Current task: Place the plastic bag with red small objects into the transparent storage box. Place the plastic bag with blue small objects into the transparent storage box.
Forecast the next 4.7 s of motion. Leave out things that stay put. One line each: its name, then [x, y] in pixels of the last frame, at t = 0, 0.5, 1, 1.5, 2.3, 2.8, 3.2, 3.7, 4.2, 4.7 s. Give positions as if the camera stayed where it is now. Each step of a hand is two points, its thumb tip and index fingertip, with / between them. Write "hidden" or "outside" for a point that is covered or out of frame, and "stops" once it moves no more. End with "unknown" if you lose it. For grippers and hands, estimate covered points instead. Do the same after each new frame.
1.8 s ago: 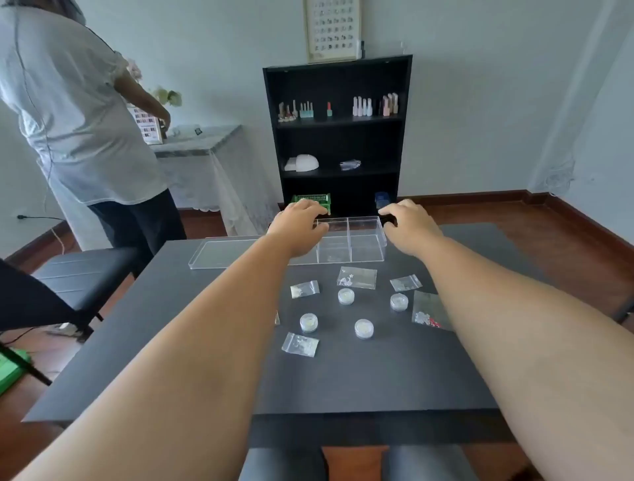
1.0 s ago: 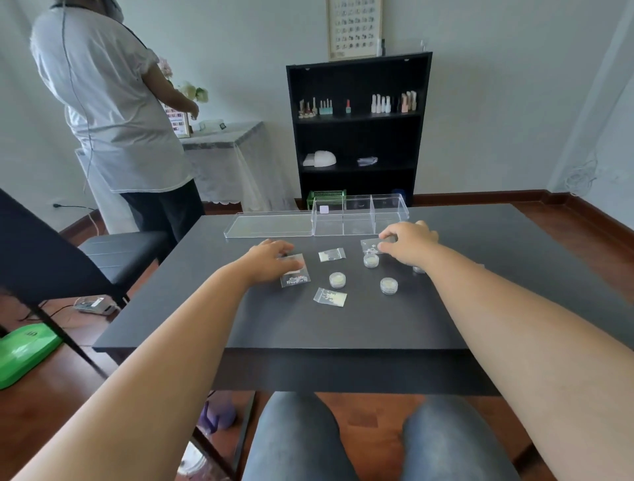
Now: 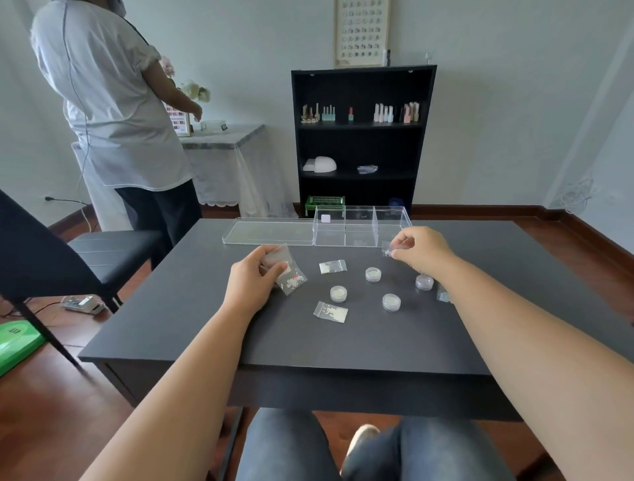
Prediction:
labelled plastic bag of pink and red pieces: [286, 271] [284, 264] [321, 192] [332, 223] [331, 236] stops
plastic bag of pale blue pieces: [391, 250] [363, 243] [388, 229] [383, 220] [385, 218] [367, 204] [331, 216] [332, 230] stops
large plastic bag of red and blue pieces: [444, 294] [444, 294] [444, 294] [444, 294] [444, 294] [444, 294] [444, 294] [444, 294] [444, 294] [458, 296]
left hand: [283, 264]/[280, 249] [269, 253]/[276, 252] [314, 185]/[317, 176] [331, 207]/[332, 201] [330, 213]/[332, 210] [315, 227]/[315, 215] [315, 235]/[317, 220] [311, 235]/[316, 219] [316, 239]/[317, 220] [315, 245]/[317, 222]
right hand: [392, 254]/[391, 251] [375, 242]/[369, 239] [398, 226]/[396, 223] [393, 220]/[391, 218] [393, 216]/[393, 214] [384, 211]/[375, 205] [342, 208]/[340, 219] [389, 218]/[388, 203] [465, 305]/[464, 282] [458, 316]/[456, 291]

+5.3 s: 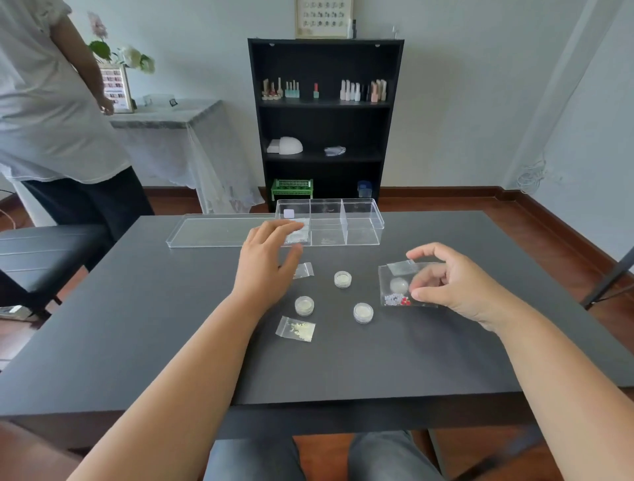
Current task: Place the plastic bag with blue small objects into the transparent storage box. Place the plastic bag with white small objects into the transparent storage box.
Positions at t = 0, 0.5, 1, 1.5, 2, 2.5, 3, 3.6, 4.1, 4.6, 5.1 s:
large plastic bag of red and blue pieces: [406, 285] [320, 210] [295, 217] [299, 221] [298, 230] stops
small plastic bag of white pieces: [303, 270] [303, 270] [303, 270] [303, 270] [303, 270] [300, 268] [303, 261] [327, 209] [327, 229] [323, 234] [323, 234]
small plastic bag of whitish pieces: [402, 268] [402, 268] [402, 268] [402, 268] [402, 268] [402, 269] [402, 250] [404, 238] stops
left hand: [296, 242]/[299, 223] [302, 204]/[308, 202] [272, 210]/[283, 203] [285, 216]/[293, 225] [291, 208]/[294, 217] [304, 276]/[303, 258] [303, 269]/[305, 265] [326, 202]/[332, 201] [326, 211]/[336, 217] [320, 212]/[333, 226] [320, 214]/[336, 224]
right hand: [414, 295]/[406, 260] [355, 244]/[357, 220] [362, 267]/[355, 257] [362, 266]/[355, 258] [413, 248]/[400, 239] [399, 273]/[401, 264] [404, 251]/[401, 250] [407, 241]/[406, 239] stops

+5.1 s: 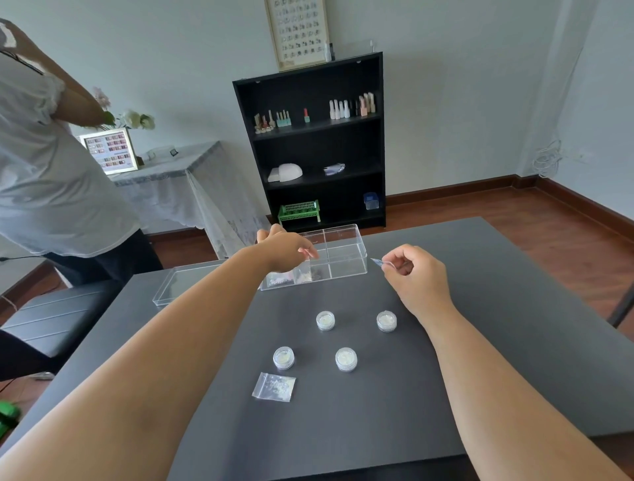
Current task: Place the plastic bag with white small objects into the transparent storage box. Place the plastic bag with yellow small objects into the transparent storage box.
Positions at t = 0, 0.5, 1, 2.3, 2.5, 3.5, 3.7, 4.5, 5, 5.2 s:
small plastic bag of whitish pieces: [381, 263] [382, 264] [355, 256] [302, 268] [302, 268] [302, 268] [302, 268] hidden hidden hidden
small plastic bag of yellow pieces: [273, 388] [273, 388] [273, 388] [273, 388] [273, 388] [276, 294] [304, 233] [316, 267] [314, 272] [314, 272]
left hand: [300, 250]/[318, 258] [301, 250]/[317, 256] [285, 250]/[294, 242] [266, 289]/[260, 265] [266, 289]/[260, 265] [265, 290]/[260, 264] [266, 288]/[260, 262] [265, 289]/[261, 264] [286, 304]/[293, 290] [329, 333]/[338, 315]
right hand: [388, 265]/[385, 265] [388, 265]/[385, 265] [375, 253]/[359, 246] [302, 245]/[300, 249] [280, 285]/[276, 289] [277, 282]/[272, 287] [309, 221]/[302, 224] [315, 255]/[316, 255] [340, 276]/[329, 273] [371, 325]/[366, 315]

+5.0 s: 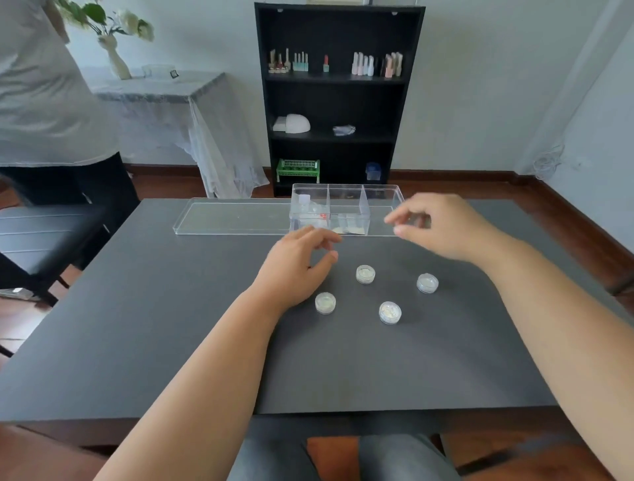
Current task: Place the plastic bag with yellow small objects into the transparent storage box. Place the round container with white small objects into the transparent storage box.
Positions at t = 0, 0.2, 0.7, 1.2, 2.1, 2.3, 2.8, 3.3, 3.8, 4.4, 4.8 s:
small round jar of white pieces: [366, 274] [366, 274] [368, 217] [382, 201] [374, 228] stops
small round jar of white pieces: [427, 283] [427, 283] [427, 253] [433, 249] [440, 244] [447, 232] [392, 204] [390, 228] stops
small round jar of cream-white pieces: [325, 303] [325, 303] [325, 303] [325, 303] [325, 303] [325, 303] [325, 303] [325, 303] [325, 303] [352, 260] [385, 199]
small round jar of white pieces: [390, 312] [390, 312] [390, 312] [390, 312] [390, 312] [390, 312] [390, 312] [390, 312] [390, 312] [421, 274] [433, 259]
left hand: [333, 251]/[340, 239] [377, 285]/[386, 270] [374, 224]/[386, 216] [386, 210]/[386, 207] [391, 192]/[387, 199] [364, 196]/[370, 201] [306, 264]/[317, 268] [304, 261]/[314, 265] [319, 273]/[324, 275] [358, 266]/[369, 256] [389, 200]/[394, 192]
right hand: [395, 231]/[385, 227] [419, 284]/[417, 273] [422, 261]/[422, 256] [427, 255]/[429, 248] [435, 246]/[437, 236] [444, 229]/[444, 217] [387, 206]/[384, 200] [385, 211]/[391, 218] [382, 222]/[380, 224] [416, 279]/[411, 274] [426, 264]/[424, 256]

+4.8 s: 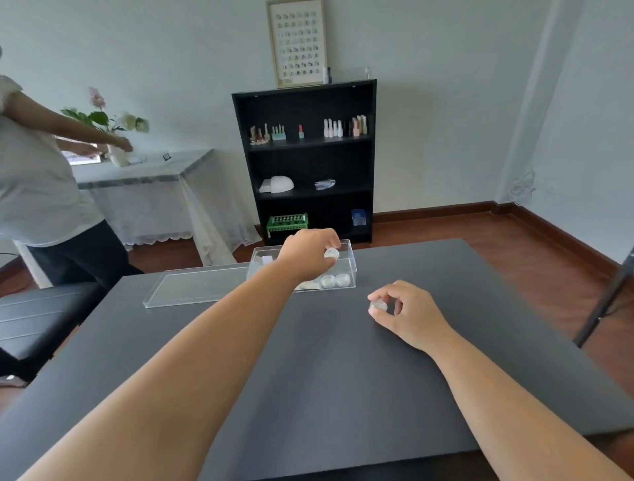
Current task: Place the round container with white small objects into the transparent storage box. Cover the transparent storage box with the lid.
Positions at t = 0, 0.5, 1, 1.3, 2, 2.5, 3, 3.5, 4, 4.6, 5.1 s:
small round jar of cream-white pieces: [331, 255] [328, 271] stops
small round jar of white pieces: [378, 306] [378, 305] [379, 305] [376, 280] [338, 262] [339, 270] stops
clear rectangular box lid: [198, 287] [198, 287] [198, 287] [198, 287] [198, 287] [198, 287] [190, 292] [176, 342] [260, 311] [294, 273] [298, 257]
left hand: [333, 256]/[338, 248] [326, 265]/[328, 266] [321, 250]/[337, 260] [286, 276]/[288, 258] [283, 293]/[279, 265] [283, 294]/[279, 265] [199, 309]/[205, 300] [194, 344]/[197, 350] [232, 303]/[223, 279] [263, 307]/[227, 254] [271, 278]/[242, 254]
right hand: [372, 312]/[369, 304] [371, 308]/[371, 302] [373, 307]/[371, 300] [371, 279]/[368, 273] [334, 263]/[334, 261] [336, 260]/[331, 269] [358, 267]/[340, 266] [297, 343]/[276, 311] [311, 315]/[320, 325] [346, 287]/[362, 273] [341, 271]/[353, 248]

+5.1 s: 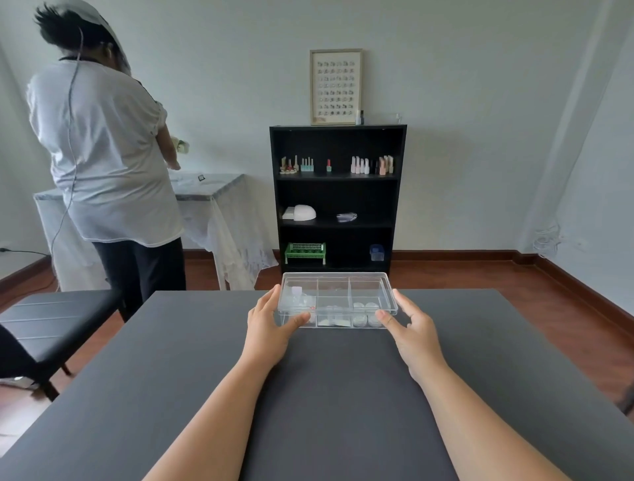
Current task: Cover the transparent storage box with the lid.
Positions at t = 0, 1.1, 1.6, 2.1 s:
left hand: [308, 311]/[279, 282] [307, 301]/[279, 279] [307, 306]/[281, 282] [302, 327]/[265, 298]

